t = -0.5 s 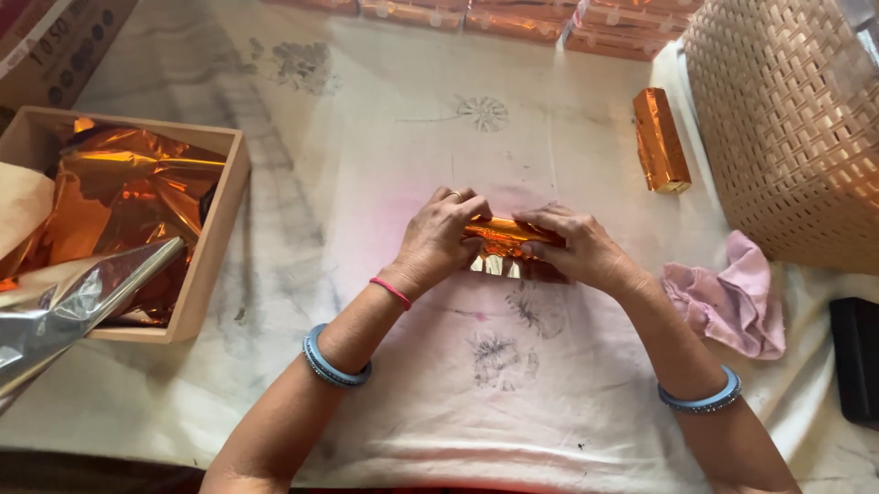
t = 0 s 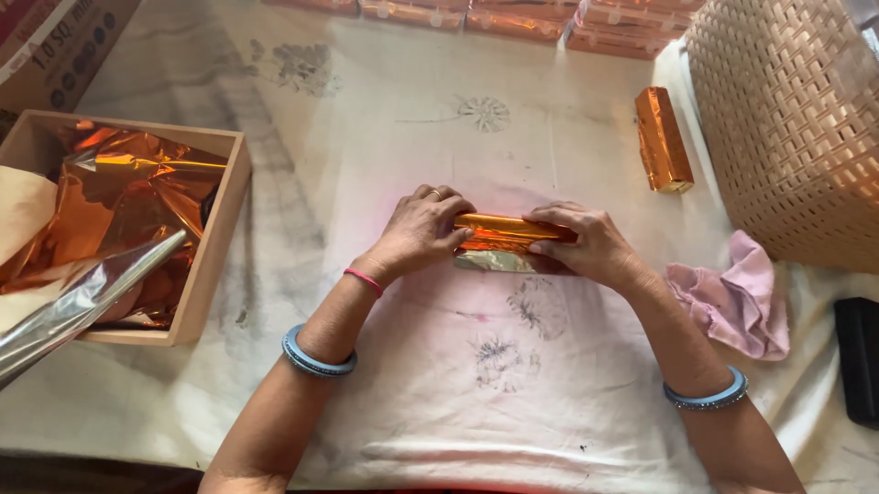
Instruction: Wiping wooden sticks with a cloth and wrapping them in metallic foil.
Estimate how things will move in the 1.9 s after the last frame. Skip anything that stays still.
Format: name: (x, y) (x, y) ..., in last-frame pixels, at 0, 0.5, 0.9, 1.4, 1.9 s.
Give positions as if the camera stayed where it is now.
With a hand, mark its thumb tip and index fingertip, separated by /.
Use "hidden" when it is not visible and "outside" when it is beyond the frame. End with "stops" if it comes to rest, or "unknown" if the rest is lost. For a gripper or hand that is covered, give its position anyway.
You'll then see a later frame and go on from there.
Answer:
left hand: (469, 234)/(469, 213) (474, 248)/(473, 225) (484, 253)/(481, 230) (471, 263)/(482, 233) (460, 240)/(465, 192)
right hand: (534, 247)/(529, 215) (538, 243)/(532, 215) (542, 258)/(536, 222) (549, 272)/(542, 244) (543, 267)/(546, 238)

